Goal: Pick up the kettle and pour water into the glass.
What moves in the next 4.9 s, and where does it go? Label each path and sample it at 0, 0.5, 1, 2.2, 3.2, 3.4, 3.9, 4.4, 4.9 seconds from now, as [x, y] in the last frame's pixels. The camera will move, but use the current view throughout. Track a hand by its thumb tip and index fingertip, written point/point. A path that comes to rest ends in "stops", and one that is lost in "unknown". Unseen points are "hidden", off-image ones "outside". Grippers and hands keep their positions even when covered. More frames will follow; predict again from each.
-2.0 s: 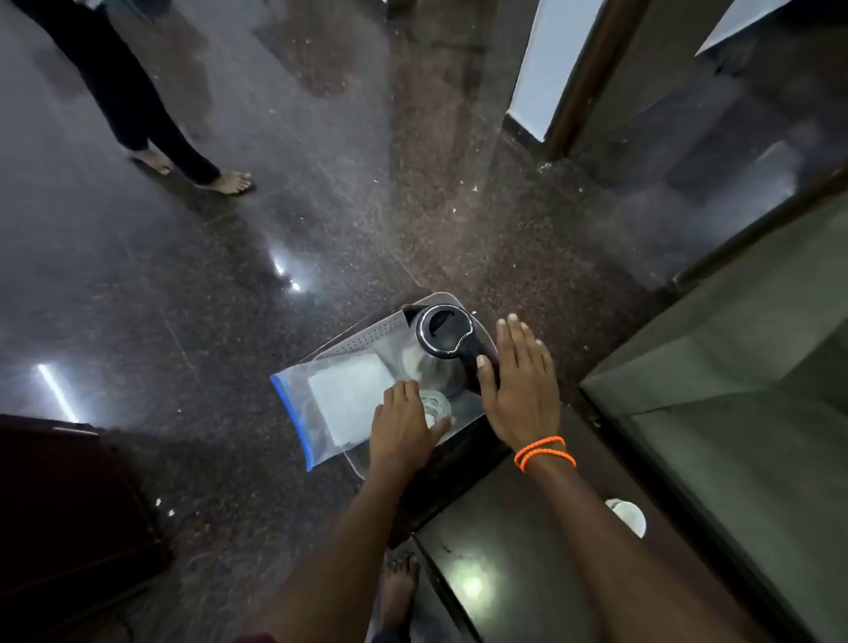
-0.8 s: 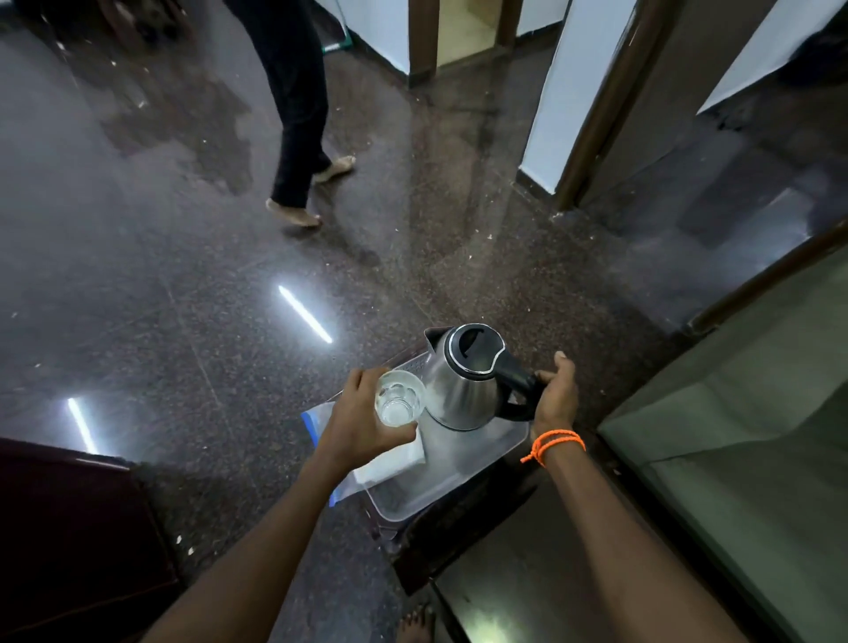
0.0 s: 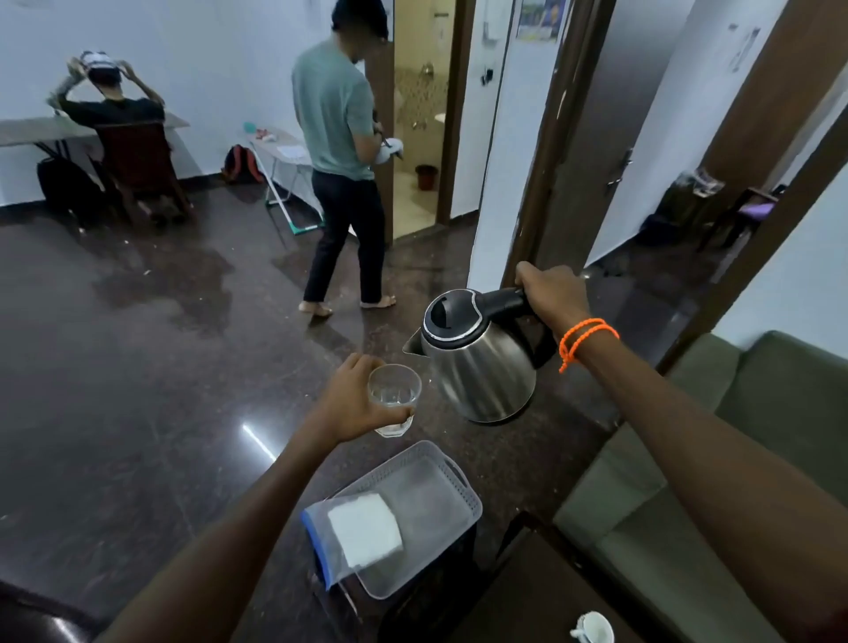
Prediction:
steel kettle with black handle: [480, 358] [512, 344] [528, 333] [529, 320] [514, 326] [511, 330] [492, 365] [459, 412] [435, 478]
clear drinking glass: [394, 396] [425, 391] [442, 401] [424, 428] [420, 426] [419, 429] [409, 427] [394, 432] [386, 449]
left hand: [412, 412]/[386, 375] [446, 407]/[419, 361] [463, 418]/[436, 369] [442, 448]/[419, 402] [439, 445]/[415, 397] [437, 447]/[415, 399] [428, 445]/[402, 401] [414, 452]/[387, 417] [404, 467]/[381, 437]
right hand: [521, 270]/[519, 297] [517, 238]/[546, 270] [505, 230]/[544, 260] [502, 212]/[539, 246] [486, 231]/[520, 260] [485, 239]/[517, 269] [501, 269]/[527, 304] [519, 351]/[513, 371] [486, 453]/[471, 465]

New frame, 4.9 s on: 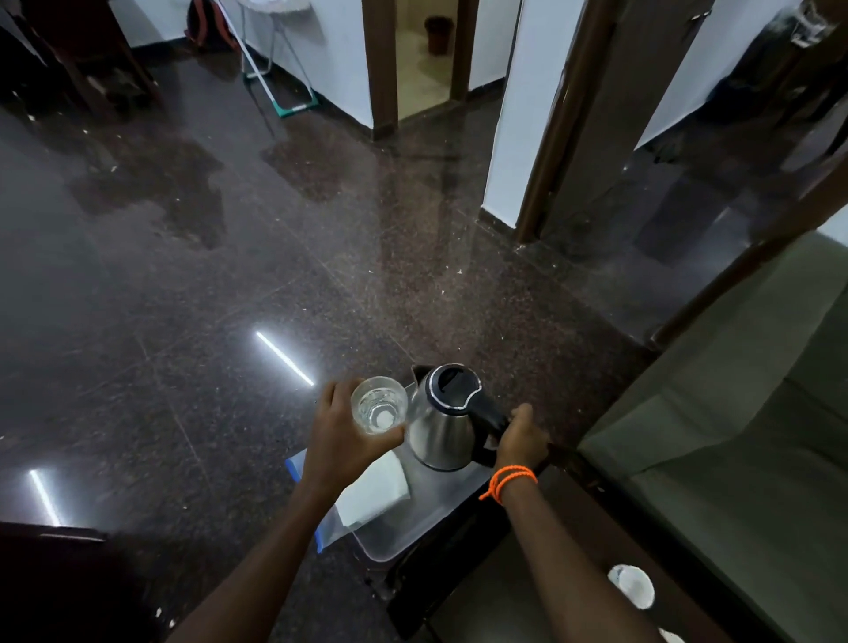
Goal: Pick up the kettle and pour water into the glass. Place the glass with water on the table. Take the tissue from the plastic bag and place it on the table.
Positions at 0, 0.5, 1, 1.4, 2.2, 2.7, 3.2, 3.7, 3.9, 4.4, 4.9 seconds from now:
clear drinking glass: [379, 407] [399, 421] [493, 451] [698, 565] outside outside stops
clear zip bag with blue seal: [360, 496] [360, 496] [360, 496] [360, 496] [360, 496] [360, 496] [360, 496] [360, 496] [360, 496] [360, 496] [353, 472]
left hand: [405, 433]/[372, 391] [420, 447]/[391, 404] [509, 491]/[494, 421] [735, 634]/[708, 527] outside outside outside/[783, 641] [622, 594]/[608, 541] [508, 549]/[492, 509] [317, 509]/[311, 508] [316, 492]/[322, 491]
right hand: [520, 406]/[498, 421] [492, 429]/[478, 438] [514, 489]/[522, 436] [706, 607]/[729, 550] outside outside outside [642, 621]/[650, 573] [526, 579]/[528, 532] [356, 527]/[353, 492] [329, 497]/[334, 498]

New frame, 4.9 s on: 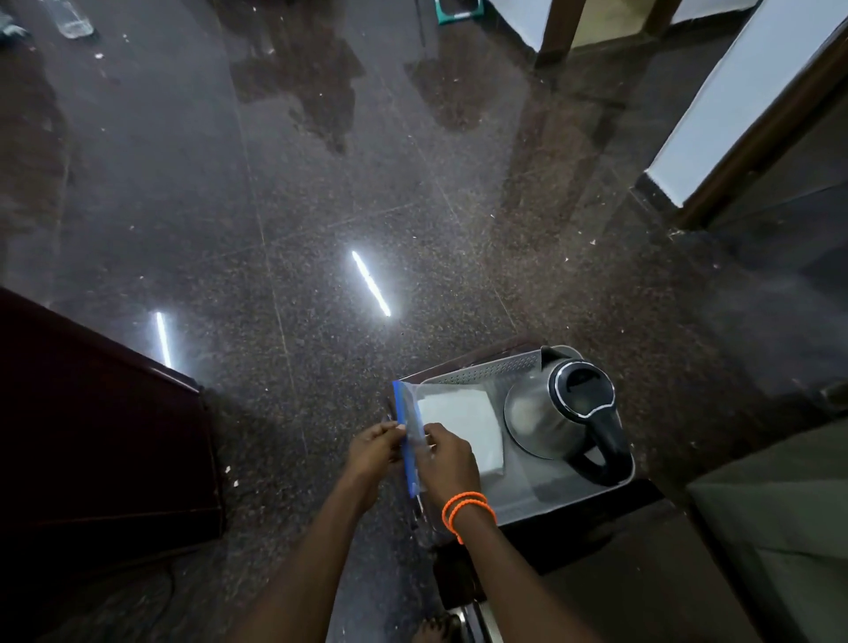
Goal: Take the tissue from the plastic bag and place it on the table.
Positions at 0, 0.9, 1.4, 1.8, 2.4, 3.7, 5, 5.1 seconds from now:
clear zip bag with blue seal: [448, 427] [624, 489] outside outside outside outside outside outside
left hand: [404, 433]/[409, 433] [579, 433]/[592, 432] outside outside outside outside outside outside
right hand: [417, 444]/[422, 447] outside/[826, 560] outside outside outside outside outside outside

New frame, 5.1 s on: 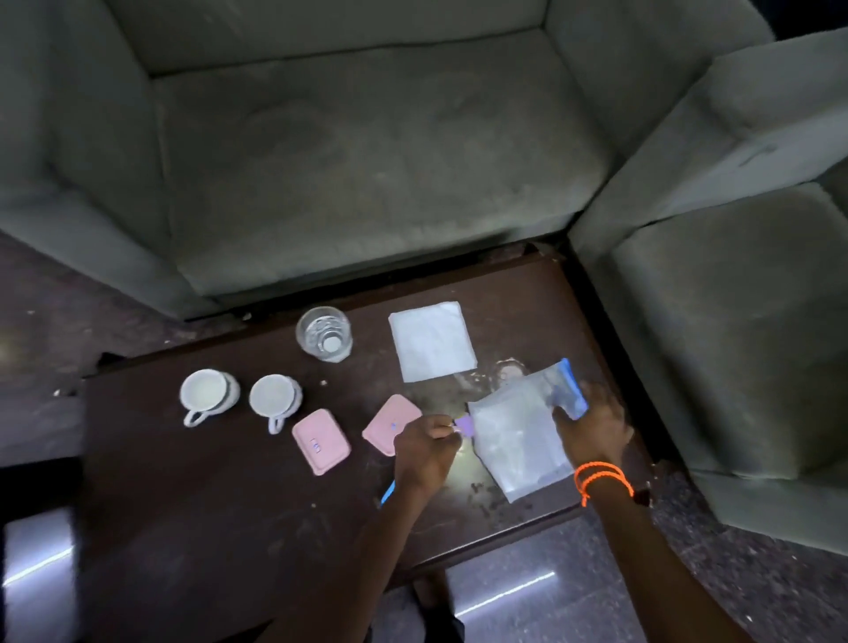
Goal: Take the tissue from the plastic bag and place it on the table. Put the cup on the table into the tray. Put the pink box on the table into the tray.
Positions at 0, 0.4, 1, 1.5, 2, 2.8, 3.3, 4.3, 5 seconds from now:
small white cup: [208, 392] [208, 392] [208, 393] [145, 421] outside outside outside stops
small white cup: [276, 398] [276, 398] [267, 397] [212, 419] outside outside stops
small pink box: [321, 441] [321, 441] [321, 441] [321, 441] [321, 441] [321, 441] [321, 441] [326, 437] [208, 469]
small pink box: [391, 423] [391, 423] [391, 423] [391, 423] hidden hidden hidden [382, 427] [276, 450]
left hand: [454, 438]/[454, 428] [299, 430]/[302, 414] [214, 419]/[189, 376] [148, 445]/[114, 410] outside outside outside [346, 468]/[309, 415] [224, 503]/[202, 430]
right hand: [552, 415]/[580, 391] [368, 438]/[376, 402] [241, 422]/[257, 381] [179, 454]/[198, 403] outside outside outside [368, 460]/[393, 407] [277, 492]/[261, 419]

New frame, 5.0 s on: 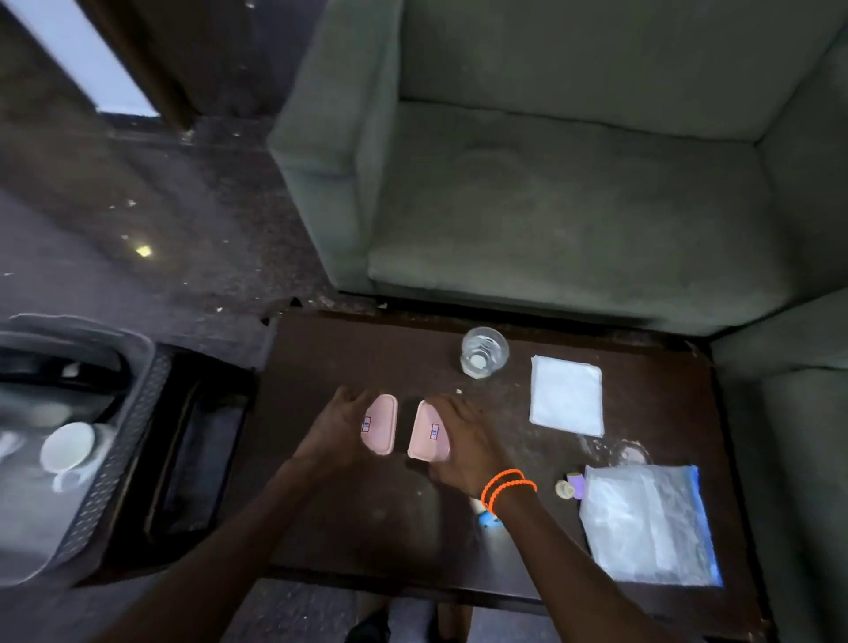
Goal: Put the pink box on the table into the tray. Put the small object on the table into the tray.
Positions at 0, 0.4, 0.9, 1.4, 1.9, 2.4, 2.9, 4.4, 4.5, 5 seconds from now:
small pink box: [379, 424] [181, 444] outside outside [9, 521] outside outside stops
small pink box: [429, 432] [214, 435] outside outside [21, 539] [35, 531] stops
tiny cream-capped bottle: [564, 489] [564, 489] [564, 489] [564, 489] [564, 489] [564, 489] [564, 489] [543, 449] [527, 436] [321, 403]
tiny purple bottle: [576, 485] [576, 485] [576, 485] [576, 485] [576, 485] [576, 485] [576, 485] [571, 452] [551, 440] [361, 393]
left hand: [383, 457]/[380, 391] [167, 486]/[159, 408] outside outside outside/[14, 466] outside [320, 443]/[315, 445] [550, 451]/[550, 446] [534, 440]/[533, 433] [327, 413]/[308, 423]
right hand: [423, 468]/[428, 402] [225, 472]/[201, 404] outside outside [13, 552]/[22, 518] [72, 510]/[93, 479] [366, 437]/[375, 419] [568, 459]/[574, 453] [550, 446]/[551, 441] [367, 402]/[358, 400]

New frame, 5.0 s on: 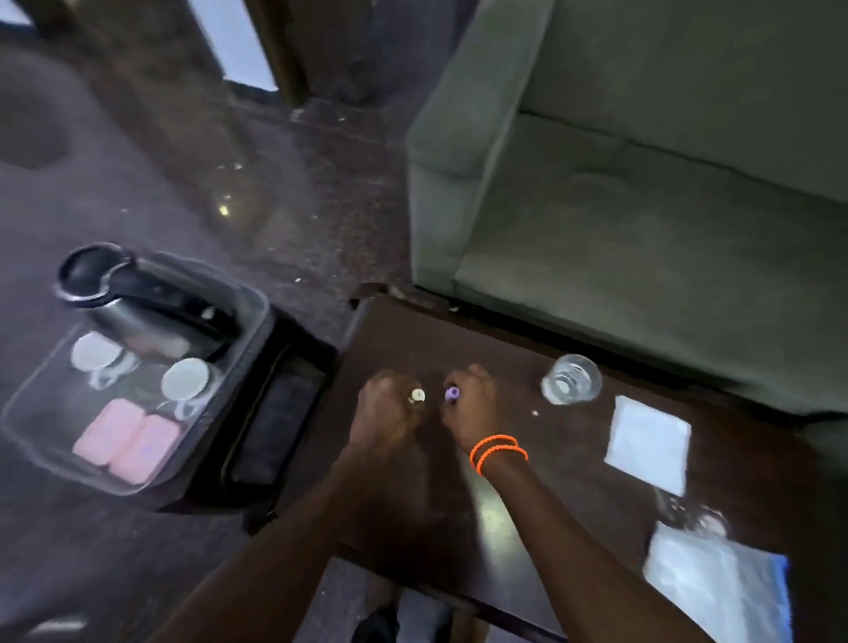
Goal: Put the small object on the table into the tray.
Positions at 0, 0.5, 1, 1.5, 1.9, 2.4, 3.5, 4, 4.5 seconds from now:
tiny cream-capped bottle: [417, 395] [133, 415] [109, 462] [116, 461] stops
tiny purple bottle: [452, 394] [182, 402] [128, 441] [135, 442] stops
small blue stapler: [553, 544] [553, 544] [553, 544] [553, 544] [553, 544] [553, 544] [458, 466] [174, 420] [60, 429]
left hand: [421, 407]/[405, 412] [157, 416]/[151, 433] [120, 468]/[115, 464] [173, 430]/[145, 405] [379, 420]/[375, 395] [552, 554]/[539, 534] [464, 485]/[462, 454] [192, 437]/[186, 411] [82, 445]/[74, 424]
right hand: [460, 405]/[452, 401] [187, 406]/[184, 396] [131, 439]/[120, 421] [199, 419]/[196, 393] [404, 419]/[407, 398] [567, 545]/[564, 517] [482, 478]/[464, 448] [210, 419]/[183, 400] [96, 419]/[84, 407]

